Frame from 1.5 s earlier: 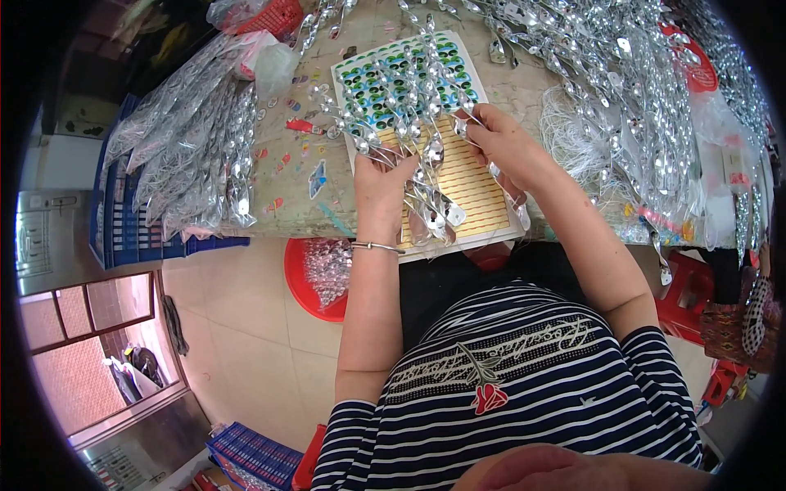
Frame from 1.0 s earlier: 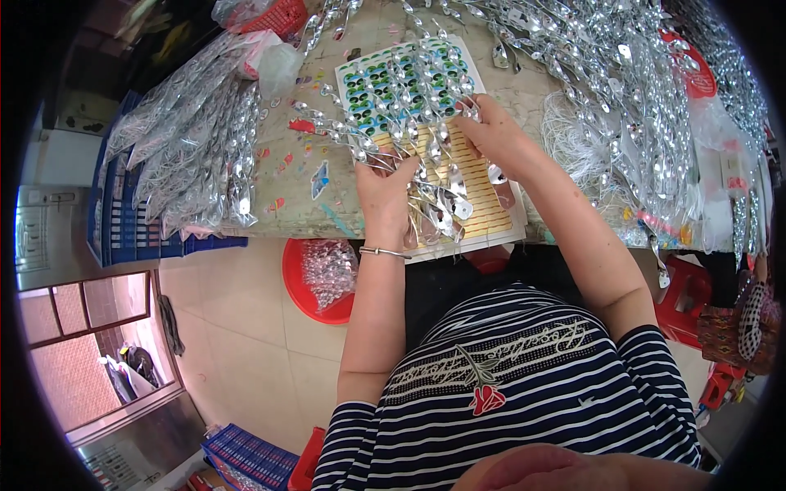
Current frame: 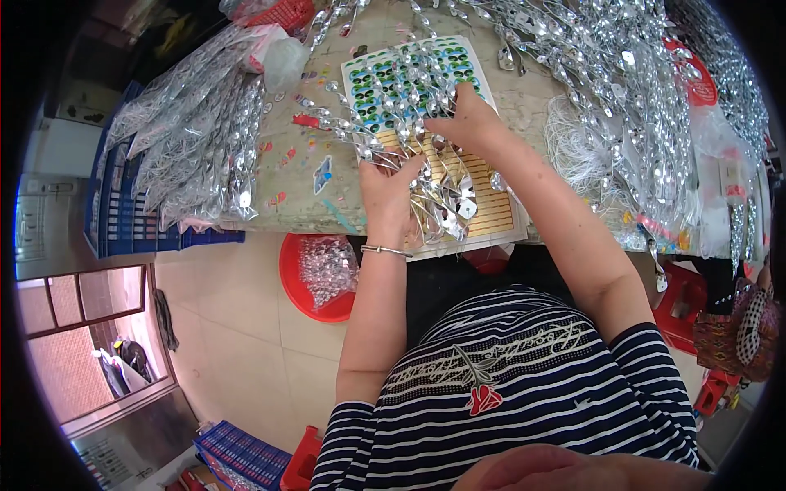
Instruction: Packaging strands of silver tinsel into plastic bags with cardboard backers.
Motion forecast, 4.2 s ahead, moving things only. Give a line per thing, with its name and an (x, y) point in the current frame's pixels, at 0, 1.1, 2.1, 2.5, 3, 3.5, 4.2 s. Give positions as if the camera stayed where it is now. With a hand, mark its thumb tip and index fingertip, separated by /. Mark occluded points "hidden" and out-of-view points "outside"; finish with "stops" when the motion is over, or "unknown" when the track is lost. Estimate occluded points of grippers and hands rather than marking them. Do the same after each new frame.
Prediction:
bunch of twisted silver tinsel strands: (411, 133) (419, 133) stops
left hand: (422, 160)/(396, 143) (421, 169)/(400, 149) (427, 176)/(410, 148) (429, 180)/(414, 143) (427, 179)/(420, 152) (426, 174)/(410, 146) (419, 170)/(405, 145)
right hand: (436, 122)/(458, 107) (411, 105)/(428, 120) (419, 108)/(413, 117) (417, 116)/(419, 120) (417, 112)/(422, 121) (430, 110)/(432, 110) (448, 108)/(437, 111)

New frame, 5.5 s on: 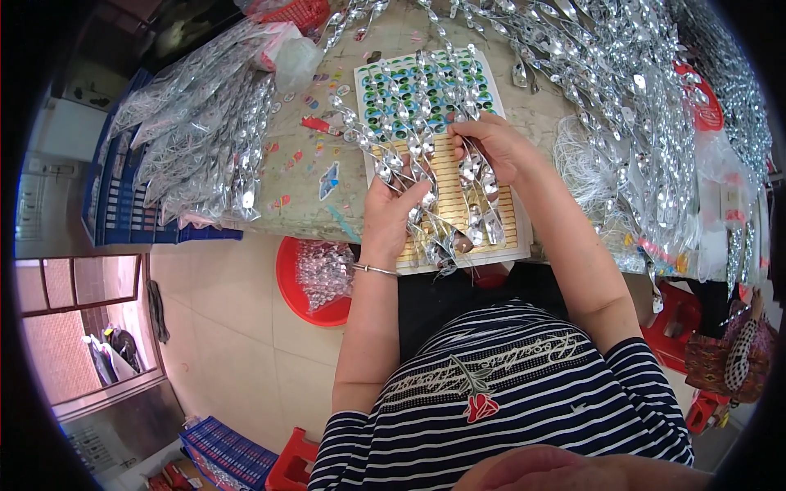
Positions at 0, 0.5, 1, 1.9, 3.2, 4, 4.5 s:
bunch of twisted silver tinsel strands: (430, 147) (429, 148) (424, 152) (419, 167) (700, 237) (694, 205) (692, 207)
left hand: (426, 185)/(411, 157) (429, 186)/(417, 161) (438, 189)/(427, 165) (408, 165)/(411, 163) (609, 200)/(599, 168) (647, 183)/(627, 154) (642, 175)/(627, 166)
right hand: (452, 123)/(449, 124) (418, 120)/(426, 119) (407, 130)/(418, 120) (374, 160)/(416, 126) (711, 213)/(702, 206) (699, 182)/(694, 183) (696, 184)/(692, 181)

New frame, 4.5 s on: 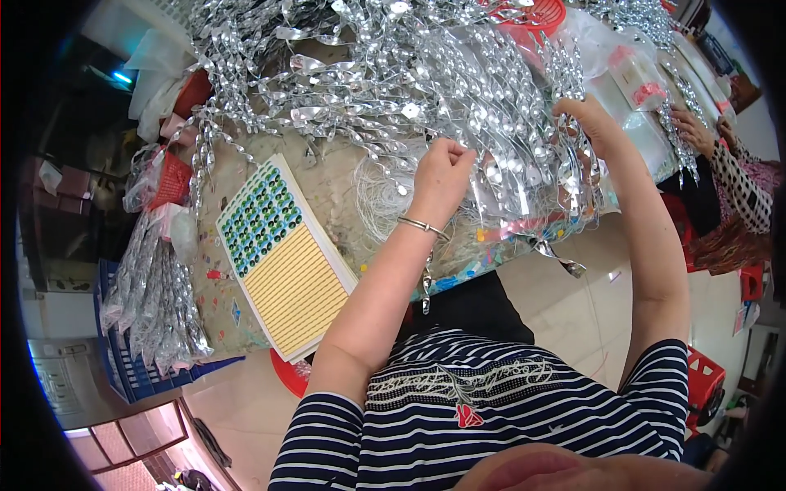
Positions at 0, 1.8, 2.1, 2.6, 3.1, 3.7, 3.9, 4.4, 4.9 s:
bunch of twisted silver tinsel strands: (572, 133) (321, 192) (351, 230) (407, 300) (375, 328) (366, 332) (352, 319) (339, 302) (324, 306)
clear plastic bag of tinsel with pink seal strip: (494, 137) (272, 260) (258, 275) (262, 270) (258, 276) (254, 276) (251, 275) (249, 272) (244, 267)
left hand: (473, 154)/(458, 154) (263, 292)/(256, 289) (312, 315)/(274, 291) (287, 295)/(282, 287) (258, 286)/(257, 280) (252, 286)/(249, 278) (253, 289)/(250, 282) (253, 285)/(248, 278) (252, 283)/(247, 275)
right hand: (558, 106)/(558, 104) (285, 189)/(303, 180) (313, 221)/(324, 208) (417, 339)/(401, 276) (398, 371)/(376, 303) (369, 366)/(356, 307) (362, 352)/(348, 303) (346, 332)/(339, 303) (312, 325)/(305, 292)

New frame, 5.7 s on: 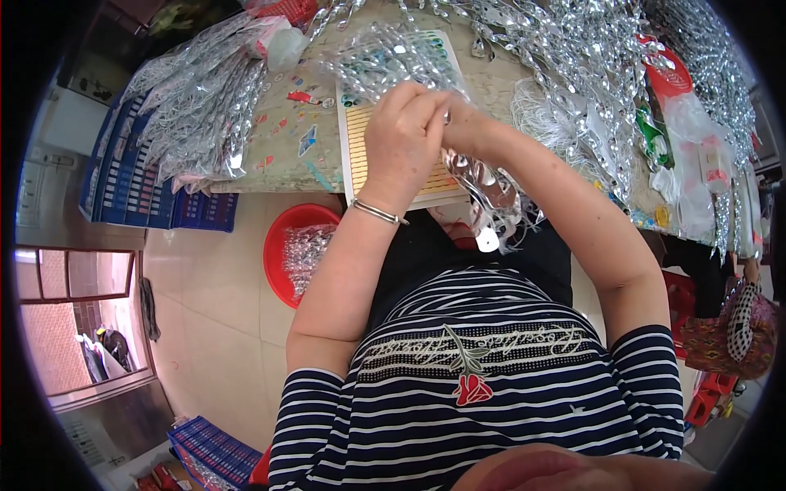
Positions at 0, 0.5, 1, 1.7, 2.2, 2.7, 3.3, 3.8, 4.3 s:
bunch of twisted silver tinsel strands: (452, 141) (431, 109) (419, 73) hidden hidden hidden hidden hidden hidden
clear plastic bag of tinsel with pink seal strip: (403, 80) (406, 73) (422, 63) (427, 96) (417, 85) (424, 96) (422, 91) outside (415, 95)
left hand: (440, 107)/(441, 97) (452, 106)/(453, 99) (427, 108)/(428, 97) (429, 158)/(381, 126) (423, 164)/(413, 141) (423, 173)/(400, 144) (391, 137)/(384, 129) outside (389, 157)/(386, 149)
right hand: (418, 141)/(436, 101) (406, 105)/(404, 81) (386, 77)/(395, 52) (484, 189)/(489, 144) (462, 130)/(463, 96) (490, 142)/(498, 103) (484, 94)/(486, 92) outside (494, 99)/(494, 94)

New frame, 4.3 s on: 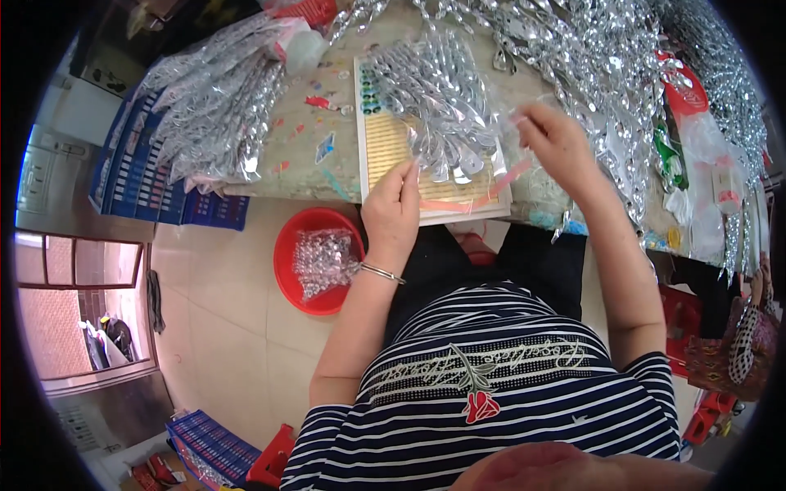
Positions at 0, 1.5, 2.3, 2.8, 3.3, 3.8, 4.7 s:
left hand: (410, 172)/(407, 163) (430, 177)/(426, 164) (439, 187)/(437, 175) (444, 183)/(442, 171) (443, 182)/(441, 170) (443, 183)/(441, 170) (447, 189)/(448, 175)
right hand: (518, 120)/(517, 113) (441, 173)/(448, 177) (452, 161)/(452, 145) (474, 141)/(475, 115) (475, 146)/(475, 143) (447, 192)/(441, 174) (497, 147)/(484, 113)

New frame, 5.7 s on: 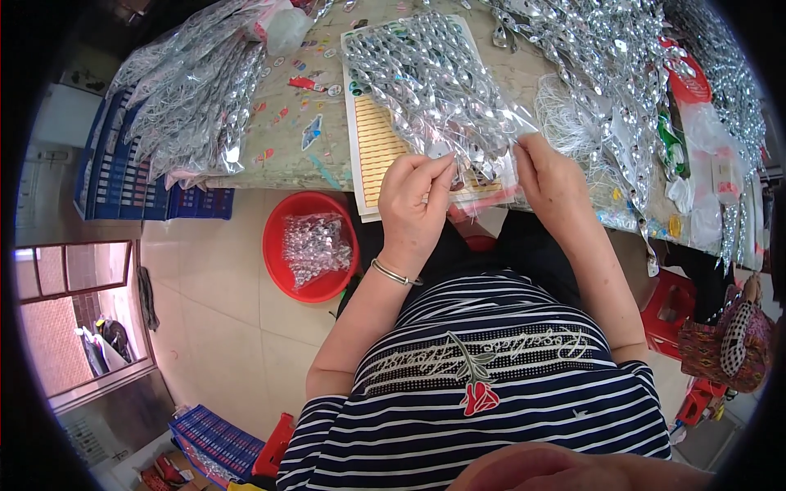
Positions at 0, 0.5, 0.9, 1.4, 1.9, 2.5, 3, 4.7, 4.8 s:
clear plastic bag of tinsel with pink seal strip: (436, 98) (435, 99) (431, 96) (426, 88) (427, 93) (426, 93) (424, 91) (417, 89) (415, 90)
right hand: (518, 153)/(523, 150) (519, 157)/(520, 145) (505, 133)/(492, 101) (455, 143)/(458, 134) (493, 135)/(487, 112) (475, 138)/(476, 125) (454, 139)/(442, 119) (463, 116)/(454, 84) (463, 121)/(450, 90)

